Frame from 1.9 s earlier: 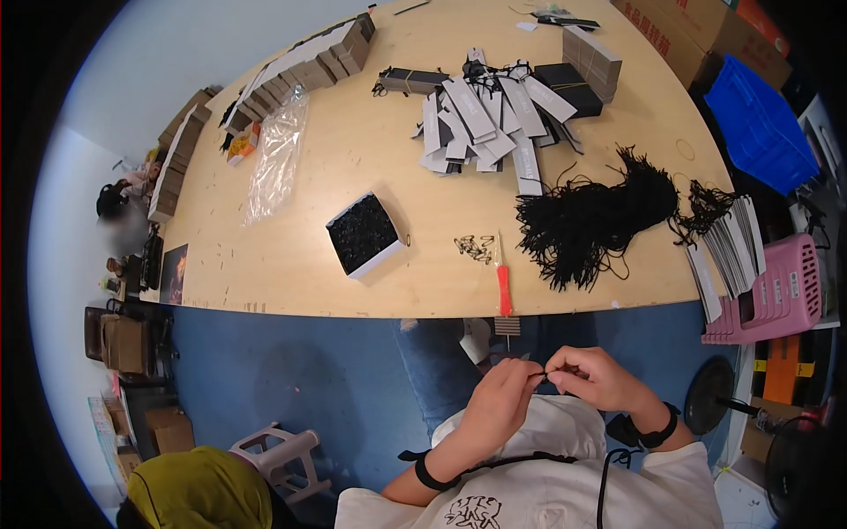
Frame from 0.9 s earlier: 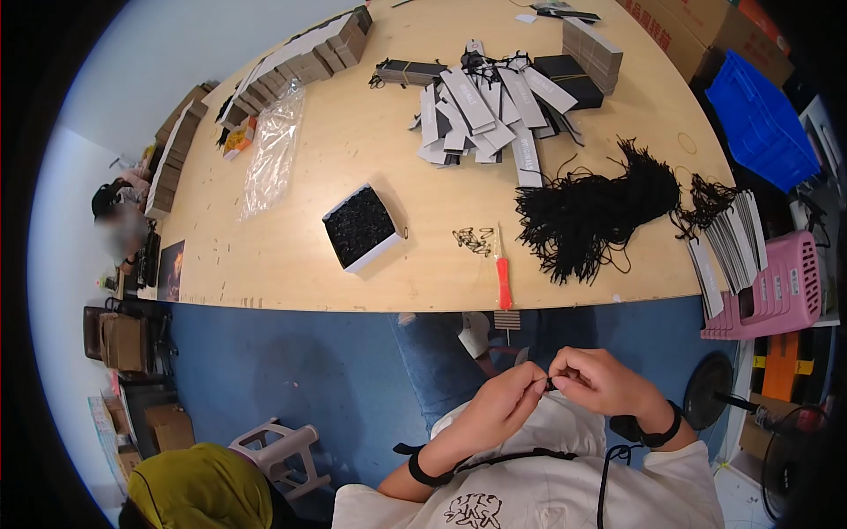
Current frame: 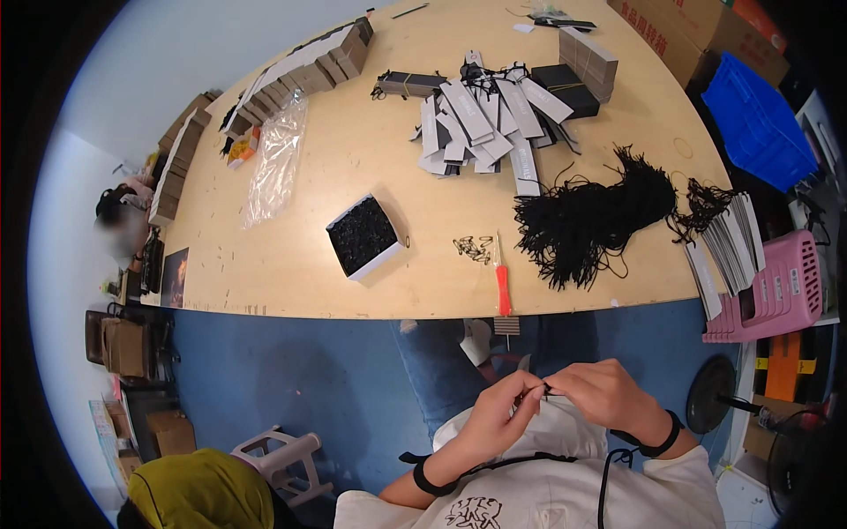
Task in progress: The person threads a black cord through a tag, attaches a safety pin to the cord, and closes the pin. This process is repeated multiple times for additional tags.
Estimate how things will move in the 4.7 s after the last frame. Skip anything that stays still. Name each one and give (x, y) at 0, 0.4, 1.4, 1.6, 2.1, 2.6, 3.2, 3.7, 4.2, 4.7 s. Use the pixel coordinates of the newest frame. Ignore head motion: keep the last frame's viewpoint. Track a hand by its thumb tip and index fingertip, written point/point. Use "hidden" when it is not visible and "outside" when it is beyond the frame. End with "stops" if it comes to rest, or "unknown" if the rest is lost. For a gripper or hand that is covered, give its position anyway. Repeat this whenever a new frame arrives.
white paper hang tag: (524, 364) (527, 365) (527, 363) (528, 363) (530, 364) (529, 366) hidden hidden hidden (501, 347)
thin black cord: (547, 389) (548, 385) (556, 381) (550, 382) (560, 392) (558, 392) (544, 366) (547, 354) (546, 341) (550, 337)
left hand: (540, 392)/(541, 392) (537, 389)/(538, 387) (542, 388)/(545, 381) (546, 388)/(546, 385) (544, 398)/(551, 388) (547, 398)/(550, 391) (499, 368)/(504, 363) (504, 353)/(500, 350) (492, 341)/(494, 335) (499, 343)/(496, 336)
right hand: (562, 389)/(555, 382) (561, 387)/(562, 380) (562, 391)/(564, 375) (551, 397)/(550, 372) (565, 398)/(568, 388) (567, 396)/(569, 388) (585, 361)/(587, 356) (591, 351)/(593, 347) (583, 338)/(587, 333) (582, 340)/(586, 335)

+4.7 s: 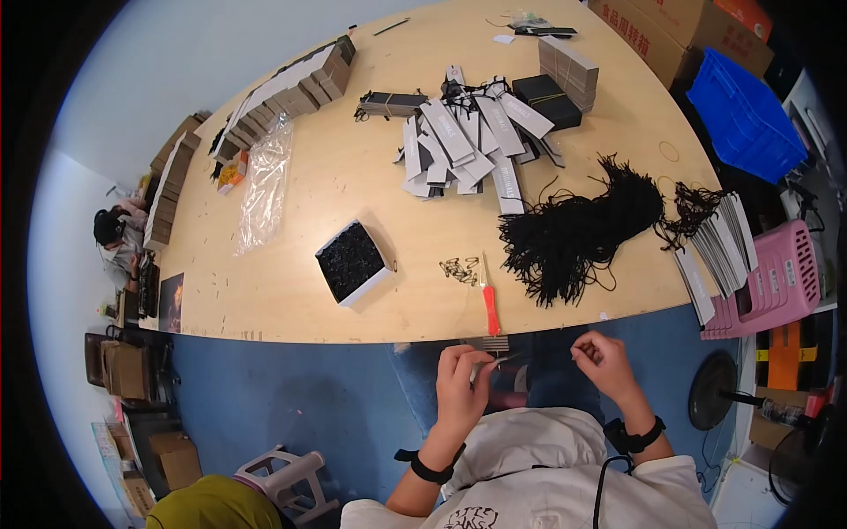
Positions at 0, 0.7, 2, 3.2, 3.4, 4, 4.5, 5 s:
white paper hang tag: (491, 366) (508, 377) (518, 379) (547, 382) (623, 304) (691, 278) (698, 288) (698, 288)
thin black cord: (540, 353) (519, 383) (539, 392) (514, 368) (592, 271) (672, 237) stops
thin black cord: hidden hidden hidden hidden hidden hidden (540, 301) (539, 323)
left hand: (489, 362)/(486, 356) (500, 386)/(500, 380) (525, 419)/(534, 408) (517, 380)/(509, 367) (469, 357)/(467, 350) (427, 313)/(422, 294) (441, 282)/(430, 271) (446, 278)/(438, 276)
right hand: (573, 353)/(577, 348) (529, 382)/(532, 376) (542, 383)/(540, 373) (551, 409)/(553, 365) (619, 331)/(634, 294) (679, 286)/(696, 263) (550, 303)/(547, 294) (520, 363)/(514, 361)

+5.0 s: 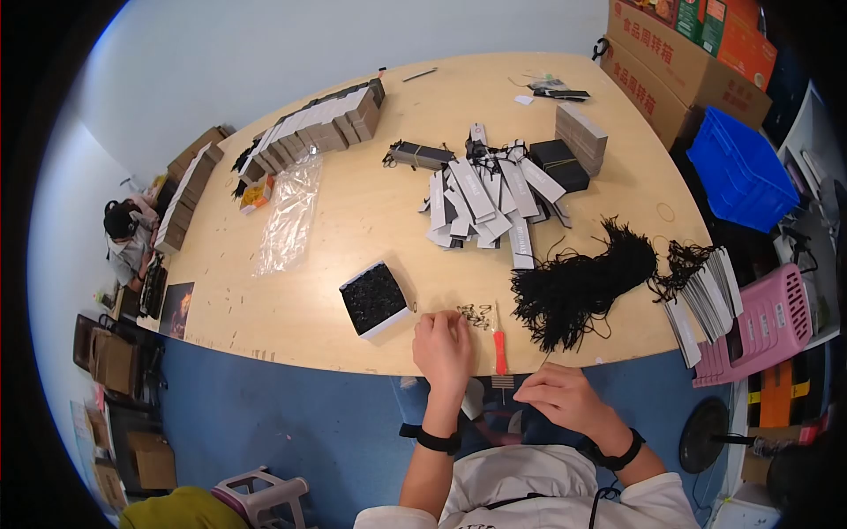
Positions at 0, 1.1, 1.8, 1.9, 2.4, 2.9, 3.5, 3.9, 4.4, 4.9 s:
thin black cord: (544, 362) (527, 370) (527, 374) (527, 375) (526, 384) (516, 404) (534, 368) (532, 371) (537, 426) (539, 423)
small black safety pin: (462, 316) (519, 376) (522, 377) (523, 379) (524, 386) (479, 384) (424, 380) (425, 385) hidden hidden
left hand: (462, 321)/(455, 319) (515, 380)/(513, 375) (515, 384)/(516, 377) (517, 386)/(518, 379) (524, 390)/(523, 385) (491, 381)/(490, 382) (432, 376)/(432, 379) (433, 380)/(432, 384) (532, 419)/(528, 417) (534, 423)/(531, 420)
right hand: (526, 397)/(521, 394) (534, 374)/(534, 360) (535, 375)/(535, 362) (535, 375)/(536, 363) (531, 386)/(533, 381) (543, 421)/(543, 407) (647, 382)/(631, 338) (625, 370)/(616, 353) (545, 424)/(545, 419) (544, 422)/(543, 414)

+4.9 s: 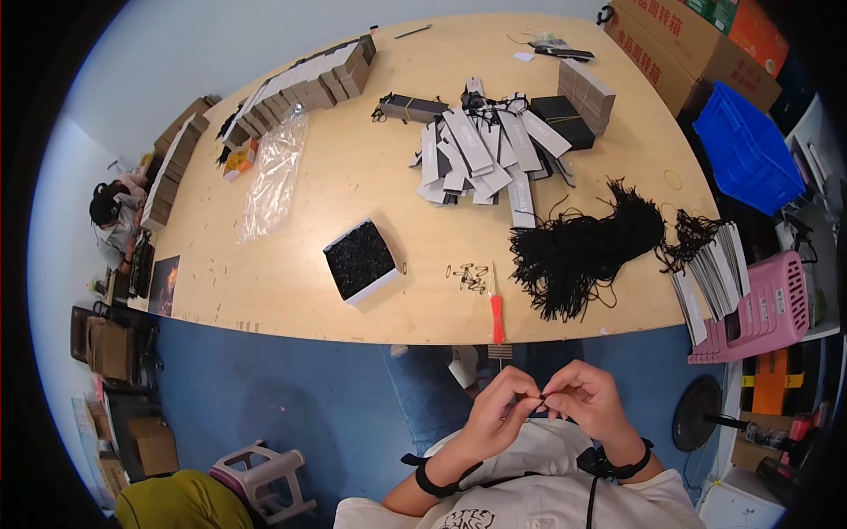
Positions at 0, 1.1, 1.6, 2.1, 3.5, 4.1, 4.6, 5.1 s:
thin black cord: (541, 401) (539, 416) (528, 417) (543, 395) (539, 394) (543, 404) (544, 415) (542, 411)
left hand: (536, 400)/(533, 396) (535, 411)/(536, 405) (528, 402)/(537, 399) (540, 402)/(542, 389) (531, 397)/(537, 392) (536, 404)/(537, 403) (539, 413)/(544, 417) (536, 413)/(537, 417)

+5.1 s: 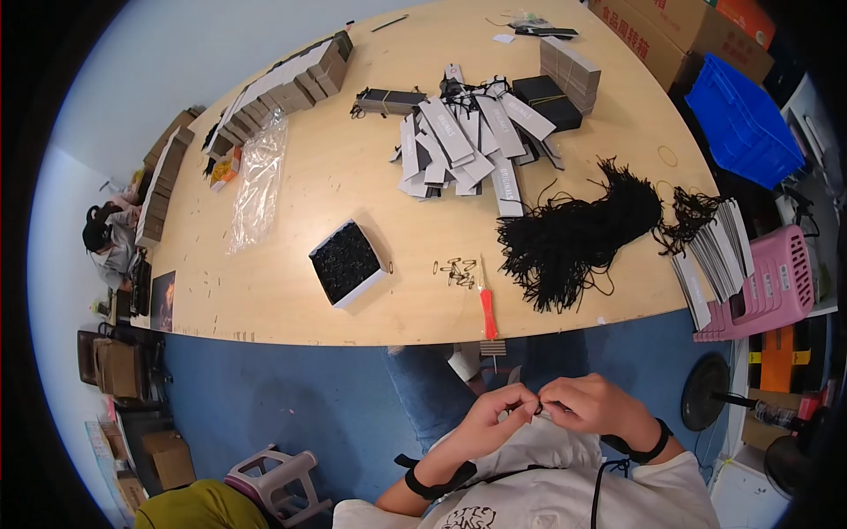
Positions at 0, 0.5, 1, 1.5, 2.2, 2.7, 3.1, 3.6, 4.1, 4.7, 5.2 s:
thin black cord: (539, 409) (541, 397) (543, 402) (544, 408) (541, 405) (545, 418) (551, 424) (546, 425) (550, 429) (550, 421) (552, 414)
left hand: (532, 411)/(534, 414) (533, 398)/(534, 395) (535, 402)/(535, 399) (537, 405)/(536, 409) (535, 401)/(534, 409) (539, 413)/(537, 420) (543, 422)/(544, 423) (539, 422)/(536, 425) (540, 428)/(534, 435) (540, 420)/(543, 426) (544, 414)/(548, 415)
right hand: (548, 406)/(548, 399) (548, 401)/(551, 392) (549, 403)/(550, 397) (552, 409)/(551, 406) (554, 408)/(551, 398) (556, 418)/(554, 413) (559, 420)/(558, 425) (560, 424)/(556, 422) (563, 426)/(555, 431) (565, 421)/(560, 419) (568, 415)/(567, 414)

